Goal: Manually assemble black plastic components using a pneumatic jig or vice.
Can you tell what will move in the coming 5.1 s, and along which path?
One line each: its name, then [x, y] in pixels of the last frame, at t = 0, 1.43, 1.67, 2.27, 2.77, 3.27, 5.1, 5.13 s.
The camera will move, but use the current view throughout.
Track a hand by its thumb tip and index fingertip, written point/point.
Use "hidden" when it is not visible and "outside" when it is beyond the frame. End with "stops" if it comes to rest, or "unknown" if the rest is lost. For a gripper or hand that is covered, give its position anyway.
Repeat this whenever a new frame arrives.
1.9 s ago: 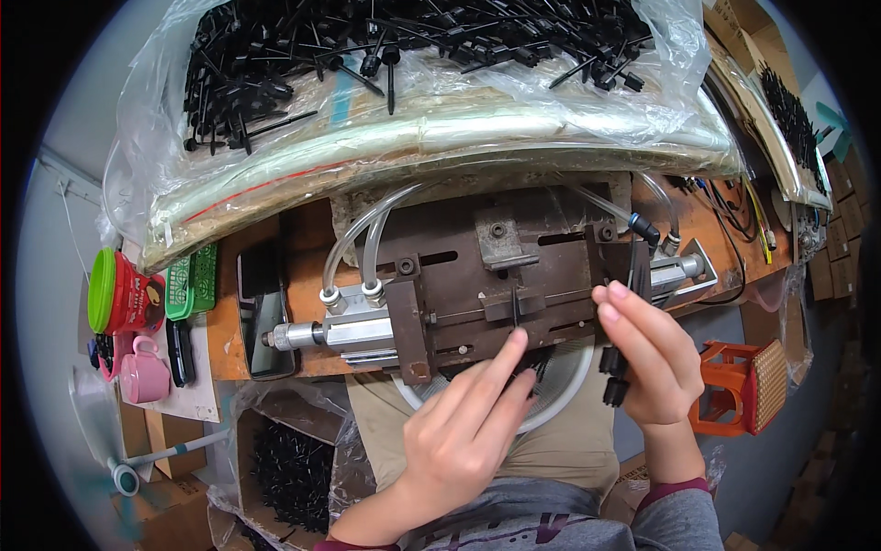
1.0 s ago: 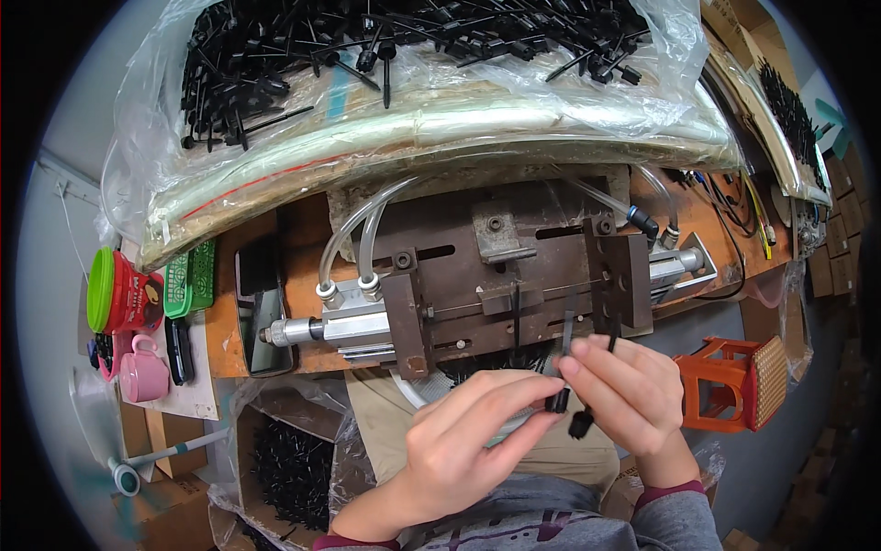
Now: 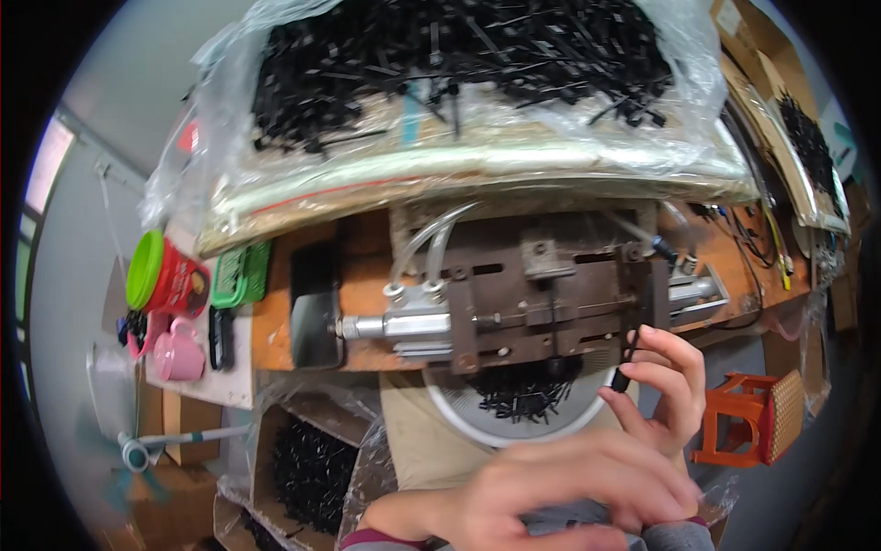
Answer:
black plastic applicator wand: [628, 361] [553, 304] [550, 306] [553, 321] hidden hidden hidden hidden
bunch of black plastic wands: hidden hidden hidden hidden hidden [553, 83] [617, 158] [614, 176]
left hand: [632, 528]/[658, 503] outside outside outside unknown
right hand: [596, 391]/[621, 368] [563, 377]/[562, 369] [558, 378]/[560, 368] [543, 409]/[557, 385] [551, 51]/[573, 40] [533, 84]/[569, 74] [629, 142]/[612, 130] [627, 161]/[609, 147]

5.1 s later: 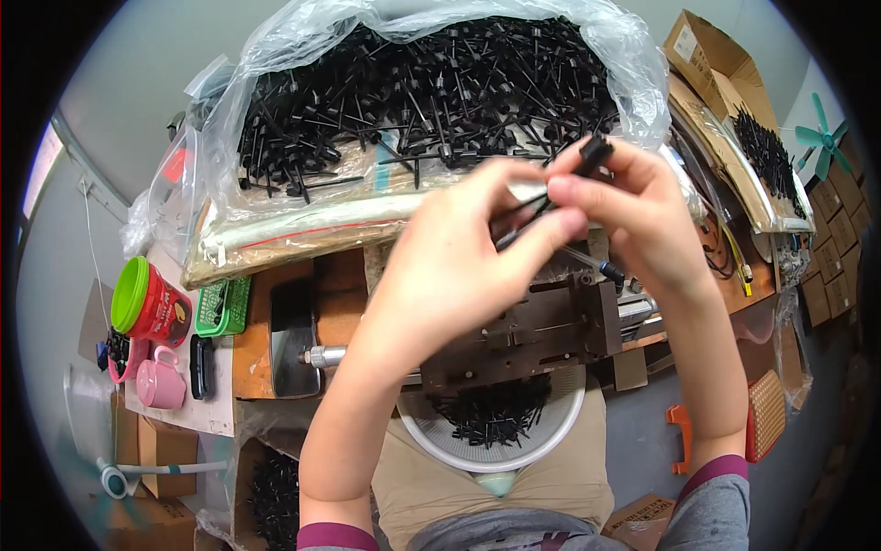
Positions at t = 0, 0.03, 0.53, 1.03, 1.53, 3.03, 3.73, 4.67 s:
bunch of black plastic wands: [551, 196] [549, 211] [473, 400] [433, 408] [436, 404] [463, 422] [440, 430] [510, 332]
black plastic applicator wand: hidden hidden [603, 337] [509, 339] [509, 330] hidden hidden hidden
black plastic applicator wand: hidden hidden hidden hidden hidden [504, 386] [508, 332] hidden
left hand: [554, 225]/[530, 168] [556, 240]/[547, 191] [493, 408]/[510, 409] [443, 399]/[463, 404] [382, 391]/[469, 401] [492, 416]/[516, 401] [486, 449]/[477, 380] [517, 402]/[514, 383]
right hand: [558, 181]/[545, 172] [555, 198]/[542, 187] [580, 356]/[586, 310] [524, 406]/[519, 383] [525, 401]/[518, 378] [519, 450]/[507, 420] [528, 406]/[523, 379] [501, 144]/[481, 130]

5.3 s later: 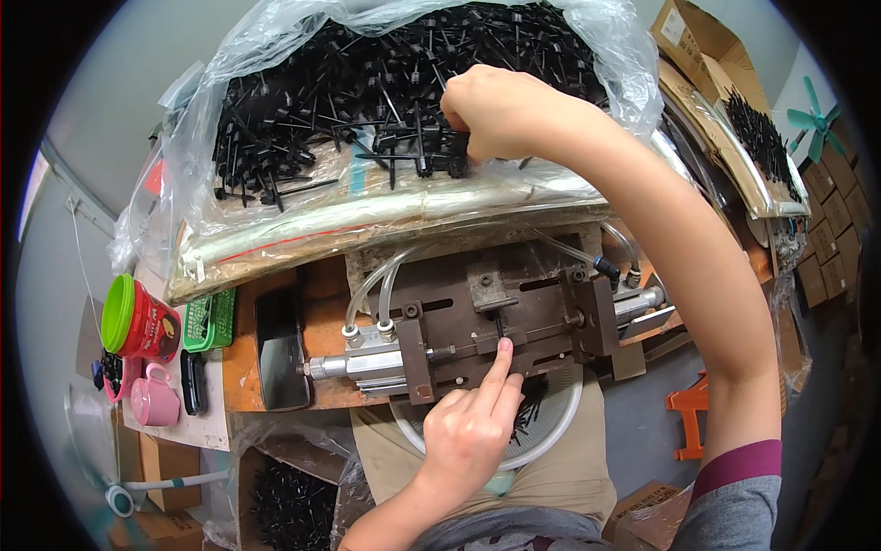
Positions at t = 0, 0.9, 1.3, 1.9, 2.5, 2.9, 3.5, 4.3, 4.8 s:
bunch of black plastic wands: [454, 127] [525, 51] [653, 190] [639, 341] [605, 385] [573, 404] [587, 391] [599, 390] [594, 390]
black plastic applicator wand: hidden hidden hidden [502, 366] [500, 333] [503, 350] hidden hidden hidden
black plastic applicator wand: hidden hidden hidden hidden hidden [545, 406] [501, 333] hidden hidden
left hand: [513, 402]/[510, 383] [553, 477]/[551, 432] [465, 342]/[451, 269] [512, 426]/[512, 398] [508, 403]/[509, 379] [540, 444]/[541, 413] [513, 401]/[508, 381] [508, 411]/[509, 389] [514, 406]/[512, 379]
right hand: [488, 149]/[480, 131] [520, 50]/[510, 48] [645, 209]/[613, 179] [599, 343]/[616, 327] [582, 375]/[587, 356] [561, 394]/[562, 369] [572, 385]/[574, 363] [569, 383]/[581, 368] [578, 381]/[578, 364]

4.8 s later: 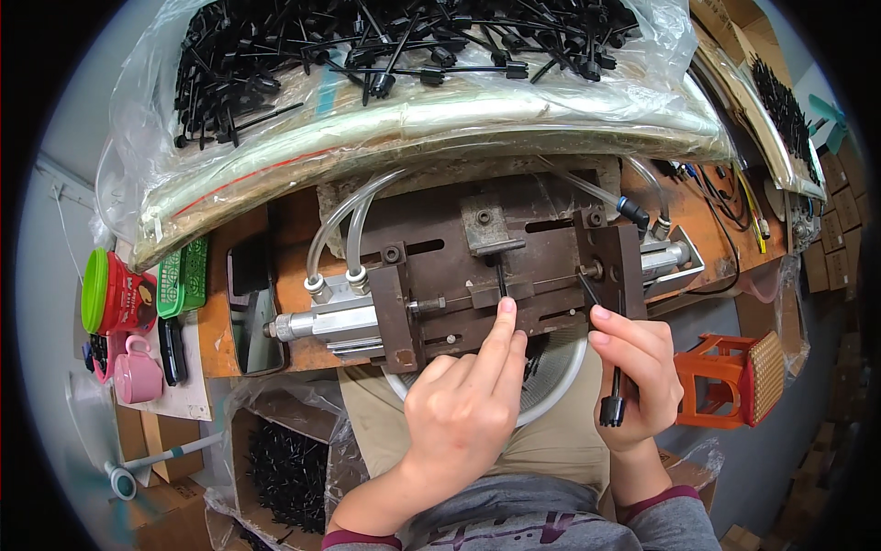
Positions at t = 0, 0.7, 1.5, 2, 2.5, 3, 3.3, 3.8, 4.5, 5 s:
bunch of black plastic wands: [614, 361] [637, 329] [501, 290] [512, 282] hidden hidden hidden hidden hidden hidden
black plastic applicator wand: [394, 59] [394, 59] [386, 61] [325, 85] [494, 282] [506, 272] hidden hidden hidden hidden
black plastic applicator wand: hidden hidden hidden hidden hidden [440, 6] [535, 94] [531, 383] [503, 281] hidden
black plastic applicator wand: hidden hidden hidden hidden hidden outside [583, 25] [589, 255] [632, 287] [510, 306]
left hand: [516, 371]/[515, 340] [509, 369]/[511, 344] [389, 88]/[379, 59] [358, 114]/[341, 77] [516, 381]/[513, 358] [515, 361]/[513, 341] [538, 378]/[507, 297] [517, 425]/[521, 396] [505, 362]/[514, 338] [481, 165]/[462, 132]
right hand: [594, 348]/[599, 330] [622, 391]/[633, 298] [531, 373]/[531, 360] [516, 354]/[531, 327] [427, 60]/[412, 46] outside [582, 16]/[557, 26] [585, 249]/[565, 240] [623, 344]/[623, 260] [536, 376]/[543, 355]

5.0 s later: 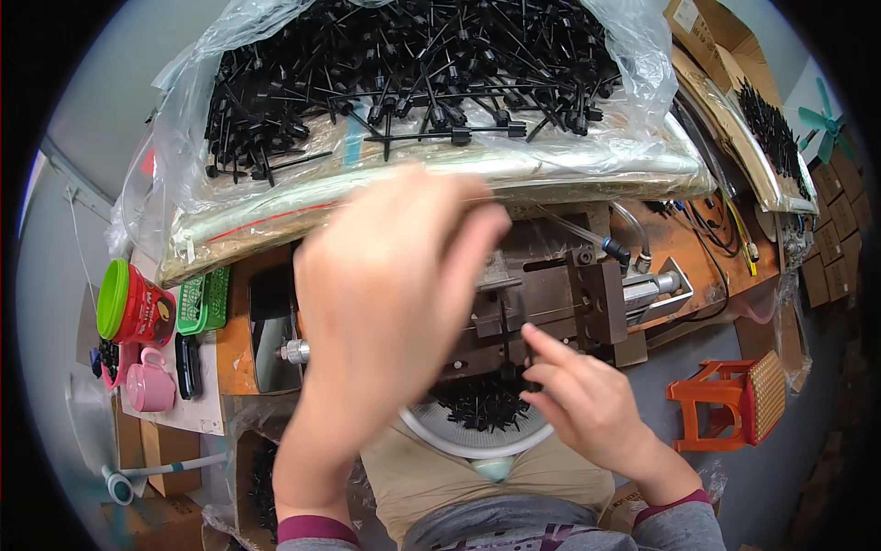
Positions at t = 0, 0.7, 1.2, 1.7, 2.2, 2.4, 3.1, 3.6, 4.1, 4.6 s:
black plastic applicator wand: hidden [465, 250] [498, 313] hidden hidden hidden hidden hidden hidden hidden
black plastic applicator wand: [493, 129] [493, 129] [491, 138] [541, 321] [496, 318] [499, 322] hidden hidden hidden hidden
black plastic applicator wand: hidden hidden hidden [455, 114] [483, 118] [454, 128] [499, 314] [501, 306] [507, 340] hidden
bunch of black plastic wands: hidden hidden hidden hidden hidden hidden hidden [463, 100] [493, 54] [534, 218]
left hand: [476, 219]/[461, 192] [495, 329]/[485, 282] [512, 391]/[505, 371] [508, 277]/[500, 245] [492, 128]/[469, 108] [469, 179]/[454, 145] [507, 397]/[505, 376] [508, 389]/[505, 371] [525, 419]/[520, 393] [486, 322]/[495, 250]
right hand: [530, 399]/[535, 379] [528, 265]/[542, 250] [508, 151]/[506, 137] [546, 378]/[548, 350] [523, 394]/[512, 374] [519, 391]/[521, 367] [492, 121]/[503, 91] [483, 128]/[476, 101] [481, 47]/[486, 51] [509, 223]/[499, 231]

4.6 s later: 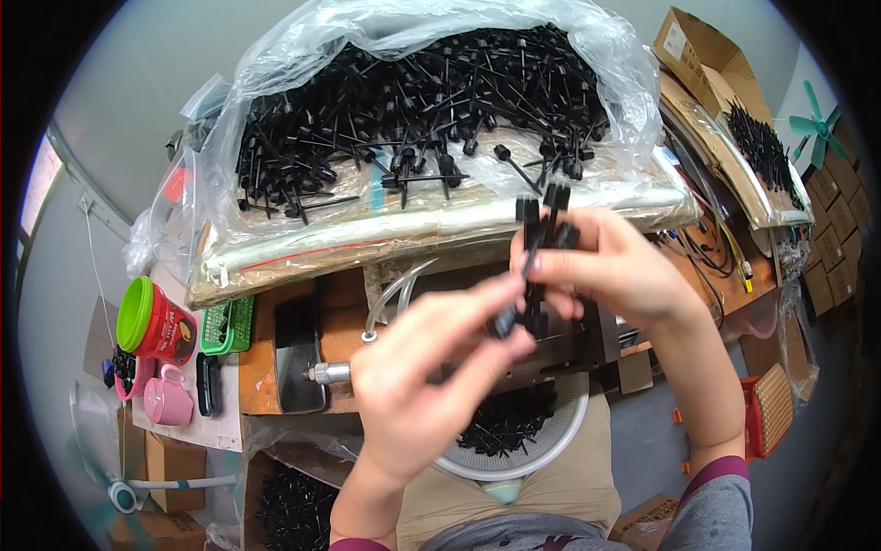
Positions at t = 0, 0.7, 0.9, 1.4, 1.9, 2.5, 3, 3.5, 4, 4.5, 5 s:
bunch of black plastic wands: [540, 255] [602, 330] [597, 334] [535, 410] [571, 422] [621, 405] [614, 385] [628, 373] [630, 377] [579, 388] [618, 353]
black plastic applicator wand: [515, 303] [511, 338] [508, 339] hidden hidden hidden hidden hidden hidden hidden hidden
black plastic applicator wand: hidden hidden hidden hidden hidden hidden [592, 398] [514, 362] [511, 339] [514, 359] hidden
black plastic applicator wand: hidden hidden hidden hidden hidden hidden hidden hidden hidden [547, 406] [510, 339]
left hand: [503, 338]/[510, 280] [513, 403]/[520, 385] [511, 403]/[516, 385] [515, 449]/[503, 413] [495, 421]/[498, 403] [515, 409]/[515, 387] [529, 413]/[525, 390] [530, 436]/[531, 410] [520, 405]/[517, 387] [552, 450]/[550, 419] [517, 407]/[518, 387]
right hand: [521, 259]/[512, 265] [579, 336]/[573, 327] [578, 343]/[572, 334] [535, 414]/[536, 386] [558, 408]/[572, 384] [577, 413]/[586, 388] [571, 398]/[591, 388] [594, 371]/[590, 360] [607, 377]/[604, 359] [575, 390]/[558, 356] [600, 390]/[616, 343]

